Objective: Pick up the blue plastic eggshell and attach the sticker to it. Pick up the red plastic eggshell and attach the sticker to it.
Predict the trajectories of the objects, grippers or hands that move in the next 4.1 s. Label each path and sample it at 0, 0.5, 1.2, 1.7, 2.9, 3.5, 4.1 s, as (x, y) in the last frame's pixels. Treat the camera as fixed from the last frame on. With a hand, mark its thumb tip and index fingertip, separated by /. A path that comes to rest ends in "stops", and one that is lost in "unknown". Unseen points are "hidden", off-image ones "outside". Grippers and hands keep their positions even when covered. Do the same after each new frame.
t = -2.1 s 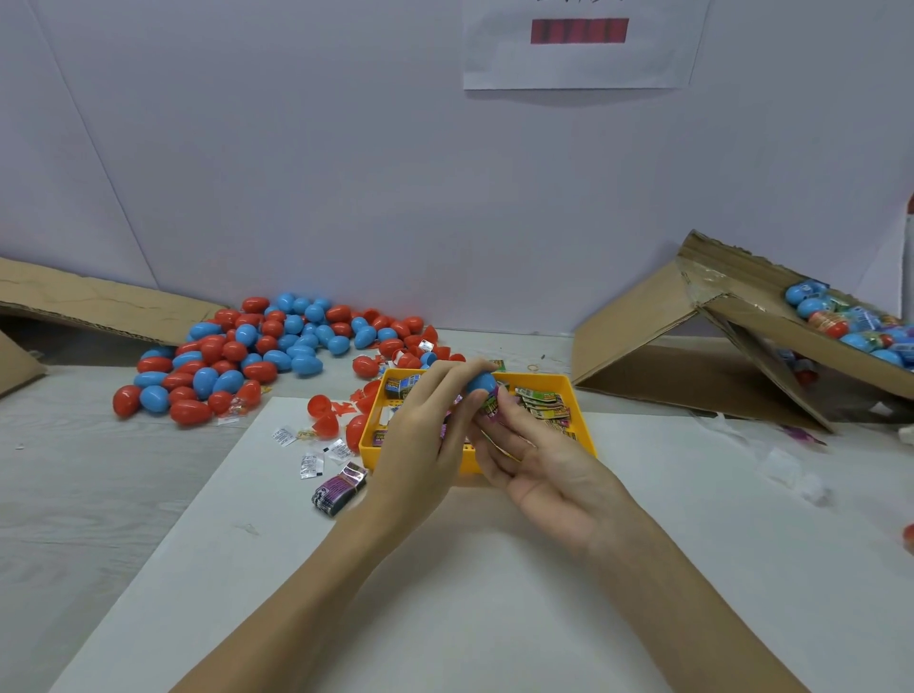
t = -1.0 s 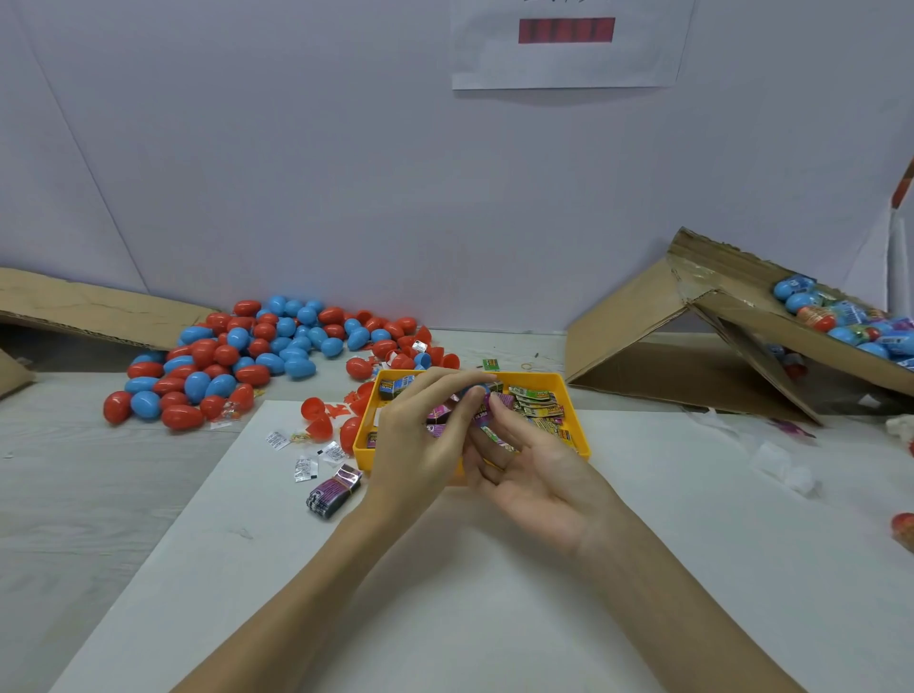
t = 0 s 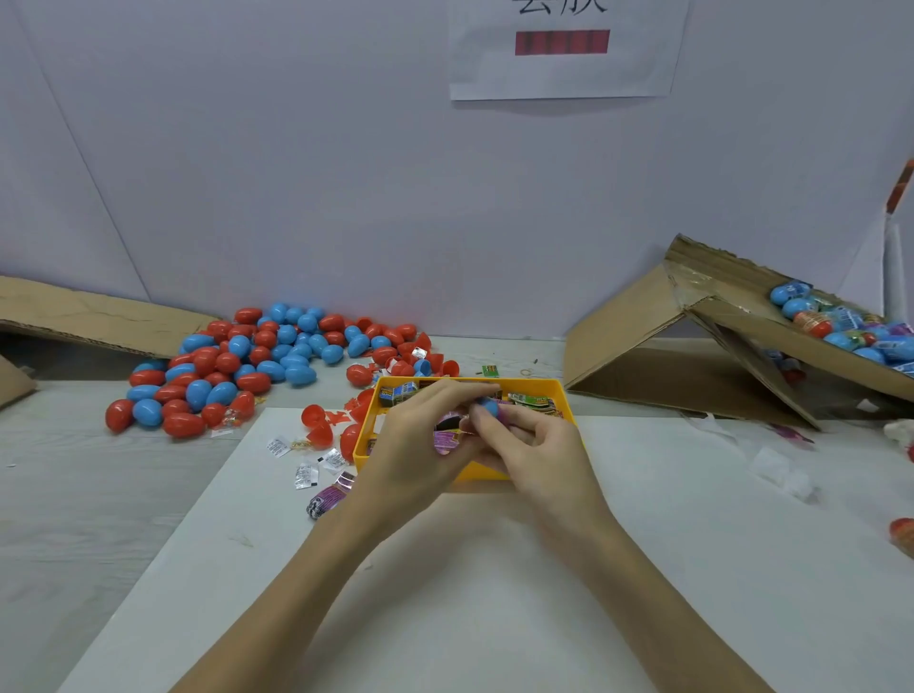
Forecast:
blue plastic egg: (488, 412) (512, 384) hidden hidden hidden hidden hidden
purple sticker sleeve: (498, 414) (506, 395) hidden hidden hidden hidden hidden
left hand: (483, 430)/(490, 384) (509, 424)/(496, 368) (417, 386)/(414, 387) (355, 351)/(364, 376) (468, 411)/(473, 394) (452, 392)/(467, 410) (488, 434)/(487, 395)
right hand: (476, 406)/(474, 399) (505, 382)/(506, 379) (624, 350)/(611, 338) (519, 408)/(505, 415) (469, 432)/(471, 389) (479, 419)/(478, 396) (484, 414)/(490, 406)

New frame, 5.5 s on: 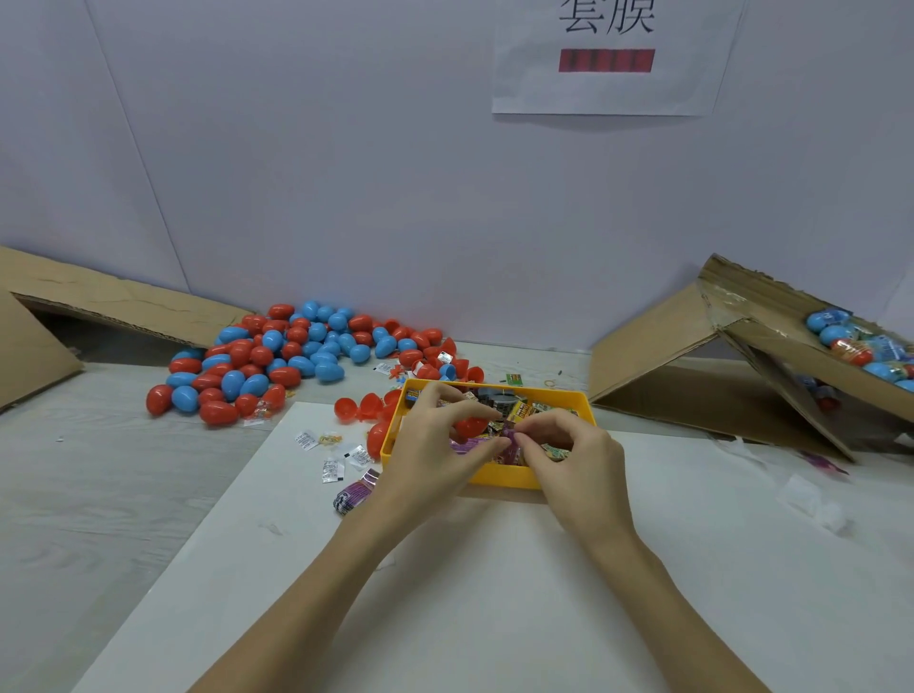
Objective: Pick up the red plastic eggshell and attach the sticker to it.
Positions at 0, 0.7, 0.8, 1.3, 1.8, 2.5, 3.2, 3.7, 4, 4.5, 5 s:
red plastic egg: (470, 426) (465, 432) (465, 432) (464, 431) (464, 420) (486, 405) (503, 413) (504, 409) (504, 407) (482, 424) (496, 404)
magenta sticker sleeve: (510, 436) (495, 434) (495, 433) (509, 428) (506, 427) (526, 424) (523, 417) (519, 404) (521, 404) (519, 428) (528, 445)
left hand: (507, 437)/(501, 409) (483, 430)/(488, 420) (485, 432)/(492, 421) (501, 430)/(501, 423) (494, 426)/(493, 418) (493, 411)/(487, 371) (511, 421)/(501, 380) (511, 421)/(505, 390) (509, 417)/(506, 384) (514, 430)/(508, 413) (503, 421)/(514, 413)
right hand: (518, 436)/(517, 432) (530, 424)/(521, 401) (510, 423)/(504, 397) (519, 425)/(520, 410) (510, 428)/(514, 388) (536, 407)/(533, 426) (533, 409)/(528, 405) (527, 411)/(528, 392) (523, 413)/(524, 397) (517, 429)/(513, 422) (526, 442)/(510, 429)

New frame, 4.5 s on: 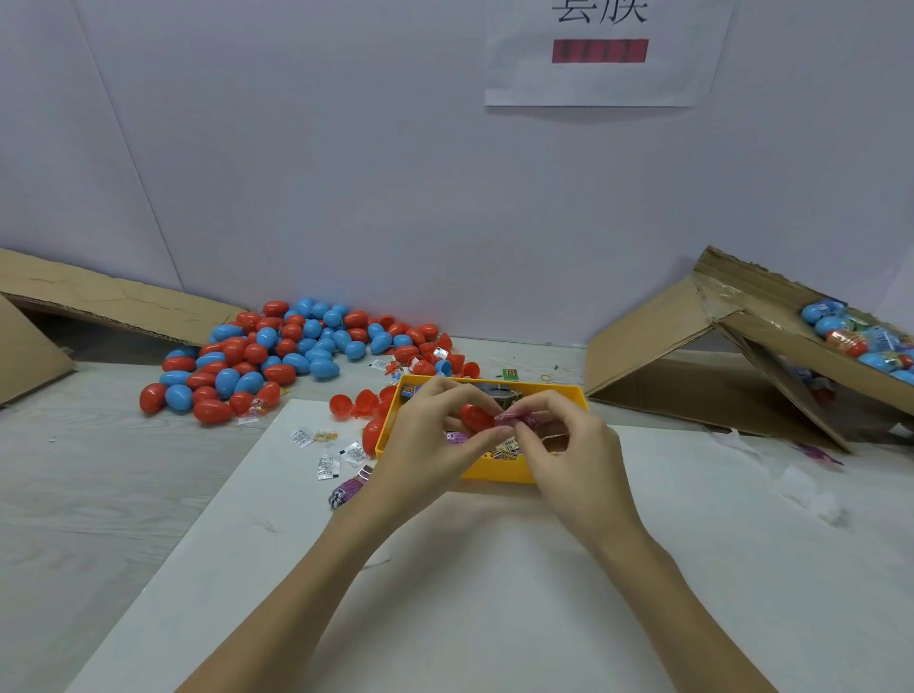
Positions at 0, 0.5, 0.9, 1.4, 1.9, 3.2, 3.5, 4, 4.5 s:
red plastic egg: (477, 419) (491, 399) (495, 401) (502, 405) (506, 404) (510, 401) (507, 401) (511, 415) (511, 414)
magenta sticker sleeve: (514, 423) (523, 439) (546, 410) (528, 412) (521, 399) (520, 415) (513, 414) (510, 416) (518, 413)
left hand: (509, 425)/(503, 407) (497, 416)/(509, 407) (501, 405)/(507, 371) (508, 411)/(505, 377) (512, 416)/(507, 383) (506, 416)/(514, 363) (504, 406)/(518, 370) (499, 403)/(518, 376) (499, 433)/(513, 390)
right hand: (512, 423)/(508, 416) (521, 437)/(504, 423) (551, 396)/(546, 405) (534, 402)/(528, 407) (525, 406)/(526, 392) (525, 403)/(507, 394) (516, 401)/(495, 393) (512, 403)/(487, 407) (494, 416)/(505, 392)

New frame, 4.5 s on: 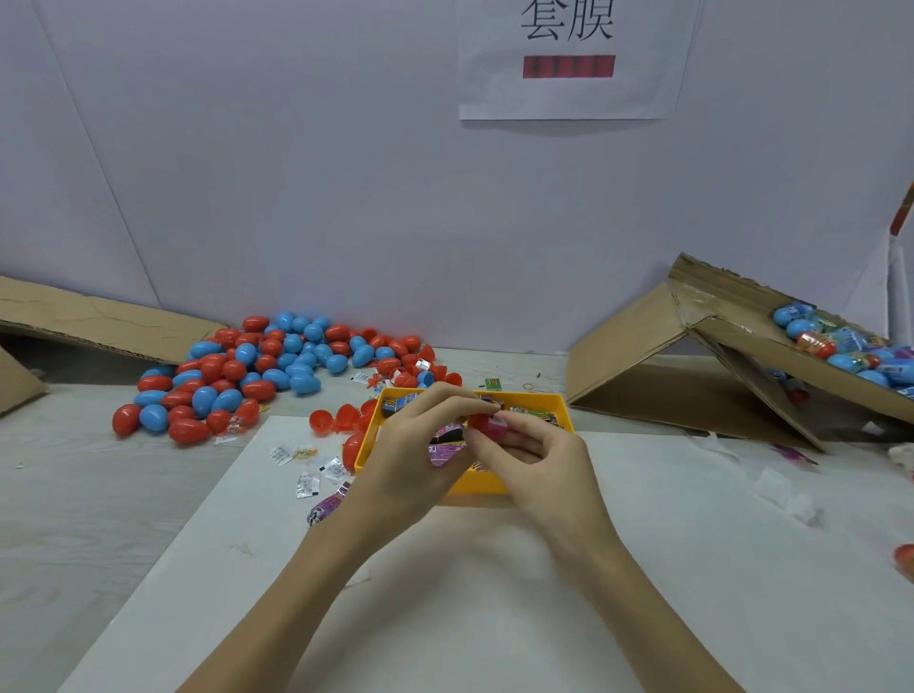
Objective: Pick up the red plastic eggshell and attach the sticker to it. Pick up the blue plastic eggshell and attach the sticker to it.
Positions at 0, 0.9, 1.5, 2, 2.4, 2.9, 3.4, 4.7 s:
red plastic egg: (487, 426) (523, 379) (832, 358) stops
blue plastic egg: (337, 363) (337, 363) (337, 363) (376, 378) (410, 391) (455, 408) (465, 409) (435, 413)
magenta sticker sleeve: (496, 424) (527, 380) hidden hidden hidden hidden hidden hidden
left hand: (479, 445)/(491, 402) (491, 439)/(481, 385) (425, 431)/(422, 414) (362, 360)/(359, 345) (359, 368)/(364, 358) (440, 400)/(452, 396) (467, 419)/(467, 392) (445, 412)/(448, 394)
right hand: (471, 428)/(483, 404) (536, 387)/(531, 373) (539, 392)/(515, 387) (537, 397)/(514, 392) (535, 396)/(512, 392) (497, 412)/(480, 390) (483, 405)/(480, 402) (463, 441)/(457, 447)

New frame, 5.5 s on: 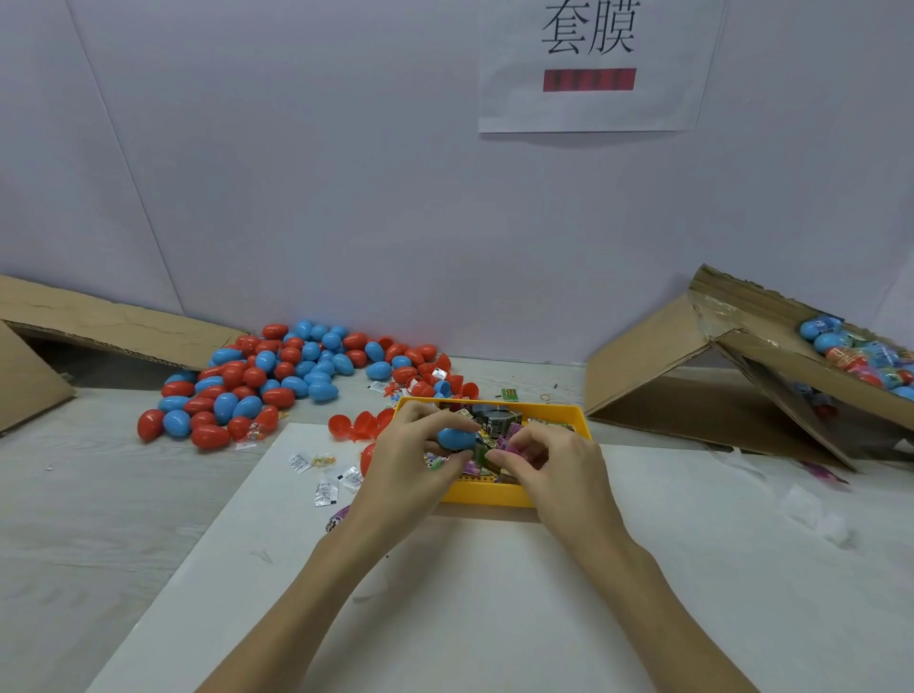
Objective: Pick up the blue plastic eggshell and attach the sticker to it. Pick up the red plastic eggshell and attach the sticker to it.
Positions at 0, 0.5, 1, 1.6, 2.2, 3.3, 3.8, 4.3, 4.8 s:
blue plastic egg: (457, 437) (448, 439) (445, 439) (482, 438) (482, 433) (479, 419) (485, 446) (487, 425) (753, 297)
pink-purple sticker sleeve: (511, 444) (492, 440) (481, 441) (507, 431) (495, 434) (487, 428) (483, 441) (483, 433) (748, 299)
left hand: (469, 452)/(482, 424) (484, 432)/(479, 428) (479, 430)/(476, 431) (488, 450)/(486, 414) (488, 447)/(482, 405) (485, 433)/(488, 378) (470, 419)/(483, 402) (474, 418)/(490, 402) (438, 416)/(450, 419)
right hand: (489, 449)/(505, 450) (501, 420)/(483, 435) (488, 438)/(481, 432) (509, 420)/(508, 431) (503, 427)/(499, 423) (491, 422)/(474, 413) (477, 417)/(450, 428) (491, 418)/(468, 432) (732, 308)/(679, 307)

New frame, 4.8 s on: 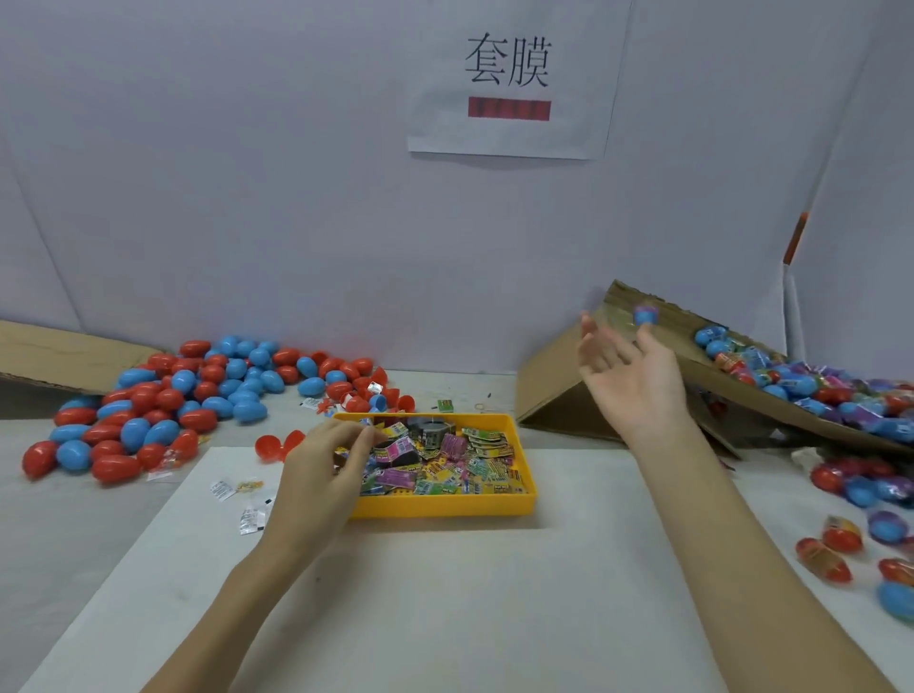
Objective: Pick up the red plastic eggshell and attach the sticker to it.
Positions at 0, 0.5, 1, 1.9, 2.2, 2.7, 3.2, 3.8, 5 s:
red plastic egg: (338, 390) hidden hidden (426, 448) (433, 443) (431, 445) (387, 441) (403, 444) (413, 468)
green sticker sleeve: hidden hidden hidden hidden hidden hidden (435, 474) (438, 437) (444, 452)
left hand: (370, 433)/(383, 435) (356, 394)/(350, 397) (324, 401)/(326, 395) (440, 468)/(433, 428) (434, 455)/(431, 424) (426, 452)/(433, 421) (394, 437)/(393, 415) (412, 440)/(400, 406) (425, 463)/(438, 443)
right hand: (635, 322)/(592, 321) (504, 414)/(479, 410) (502, 415)/(477, 413) (441, 443)/(429, 421) (454, 433)/(447, 424) (450, 434)/(445, 430) (431, 473)/(427, 478) (456, 441)/(460, 414) (453, 449)/(451, 447)

